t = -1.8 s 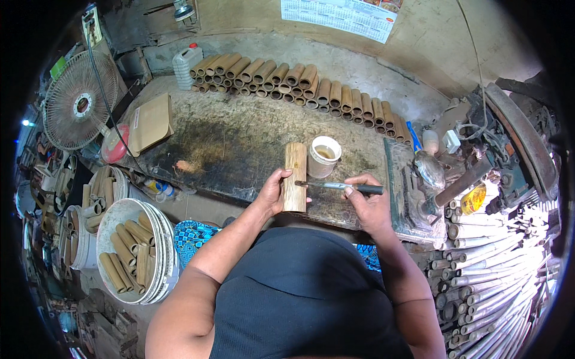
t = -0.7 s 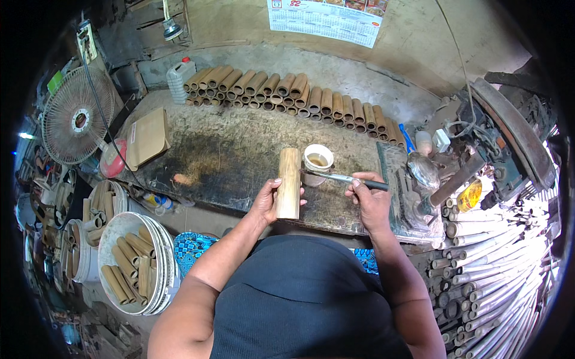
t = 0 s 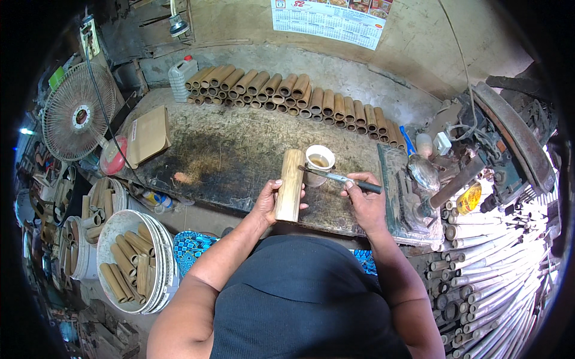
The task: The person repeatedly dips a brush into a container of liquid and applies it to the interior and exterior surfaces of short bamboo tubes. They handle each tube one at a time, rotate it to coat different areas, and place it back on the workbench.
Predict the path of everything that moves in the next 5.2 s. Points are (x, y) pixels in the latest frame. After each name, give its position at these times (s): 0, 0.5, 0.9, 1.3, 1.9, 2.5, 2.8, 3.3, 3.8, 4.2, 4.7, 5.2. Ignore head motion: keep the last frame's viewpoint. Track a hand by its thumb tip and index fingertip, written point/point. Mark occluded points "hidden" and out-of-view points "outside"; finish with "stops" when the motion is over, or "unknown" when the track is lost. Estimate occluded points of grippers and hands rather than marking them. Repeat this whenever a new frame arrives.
dark-handled brush: (341, 179) (341, 198) (339, 199) (338, 198) (338, 187) (370, 167) (393, 153) (408, 136) (404, 139) (400, 142) (392, 147) (340, 154)
short bamboo tube: (290, 185) (288, 184) (288, 184) (288, 185) (296, 176) (342, 148) (364, 121) (394, 122) (391, 125) (383, 117) (387, 119) (392, 122)
short bamboo tube: (143, 275) (143, 275) (143, 275) (143, 275) (143, 275) (143, 275) (143, 275) (143, 275) (143, 275) (143, 275) (135, 264) (129, 255)
left hand: (280, 181)/(299, 180) (278, 179)/(298, 178) (278, 180)/(298, 179) (278, 180)/(298, 179) (287, 169)/(298, 169) (335, 149)/(339, 149) (313, 173)/(310, 161) (281, 211)/(276, 197) (281, 210)/(278, 197) (275, 193)/(274, 187) (149, 267)/(138, 260) (132, 257)/(121, 249)
right hand: (347, 183)/(347, 177) (349, 200)/(349, 195) (346, 200)/(346, 196) (344, 199)/(344, 193) (336, 209)/(336, 196) (361, 181)/(368, 172) (380, 144)/(387, 142) (402, 137)/(406, 134) (396, 140)/(401, 138) (390, 128)/(392, 124) (391, 146)/(389, 141) (338, 152)/(345, 155)

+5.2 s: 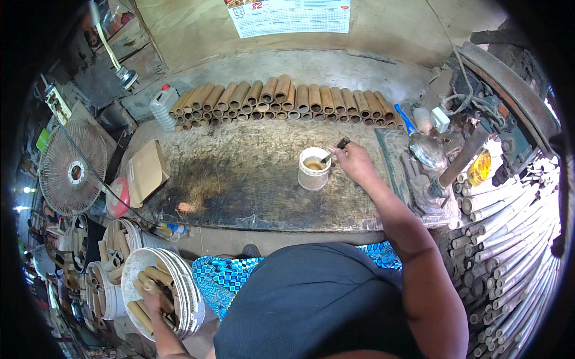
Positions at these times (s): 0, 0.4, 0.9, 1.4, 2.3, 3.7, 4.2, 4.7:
dark-handled brush: (335, 151) (339, 152) (342, 164) (331, 163) (335, 176) (336, 162) (344, 170) (348, 180)
short bamboo tube: (153, 289) (203, 209) (295, 187) stops
left hand: (157, 290)/(145, 284) (208, 217)/(193, 201) (306, 192)/(290, 173) (309, 192)/(294, 173) stops
right hand: (333, 149)/(341, 151) (341, 152)/(343, 147) (347, 167)/(347, 161) (338, 162)/(335, 158) (346, 174)/(341, 170) (348, 161)/(342, 158) (356, 168)/(351, 165) (357, 179)/(352, 175)

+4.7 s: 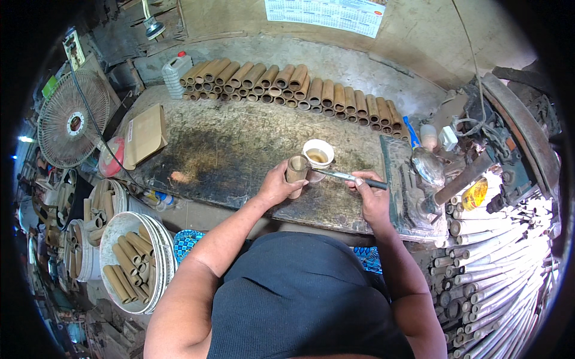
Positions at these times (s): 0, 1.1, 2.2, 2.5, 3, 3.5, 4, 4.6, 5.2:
dark-handled brush: (349, 178) (330, 191) (330, 207) (334, 214) (342, 215) (338, 197) (326, 201) (317, 204) (317, 208)
short bamboo tube: (296, 175) (295, 181) (300, 186) (301, 188) (302, 190) (303, 186) (300, 188) (298, 198) (297, 200)
left hand: (306, 183)/(295, 160) (298, 193)/(299, 168) (304, 199)/(310, 176) (307, 202)/(313, 179) (307, 204)/(315, 182) (306, 199)/(307, 175) (308, 200)/(303, 175) (304, 208)/(301, 185) (306, 209)/(299, 187)
right hand: (357, 179)/(353, 174) (332, 198)/(330, 189) (329, 213)/(330, 203) (331, 220)/(333, 209) (337, 218)/(336, 210) (340, 200)/(337, 196) (324, 208)/(325, 197) (312, 209)/(312, 202) (312, 214)/(310, 206)

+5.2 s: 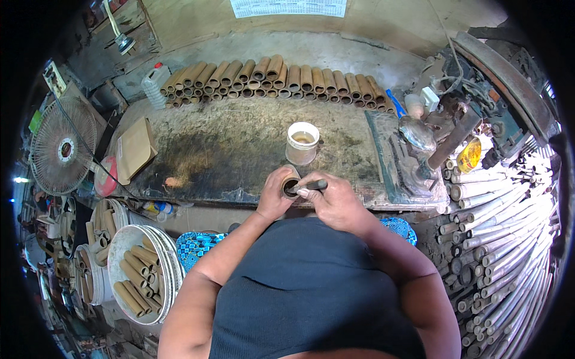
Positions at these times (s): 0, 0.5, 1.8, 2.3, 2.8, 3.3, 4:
dark-handled brush: (308, 187) (306, 187) (321, 183) (322, 178) (327, 176) (320, 176) (321, 177)
left hand: (300, 192)/(289, 171) (302, 193)/(294, 172) (302, 194)/(302, 171) (303, 195)/(303, 169) (302, 196)/(301, 169) stops
right hand: (304, 194)/(301, 186) (304, 191)/(301, 184) (313, 183)/(322, 184) (315, 175)/(327, 178) (317, 174)/(327, 178) (314, 178)/(320, 174) (317, 185)/(321, 175)

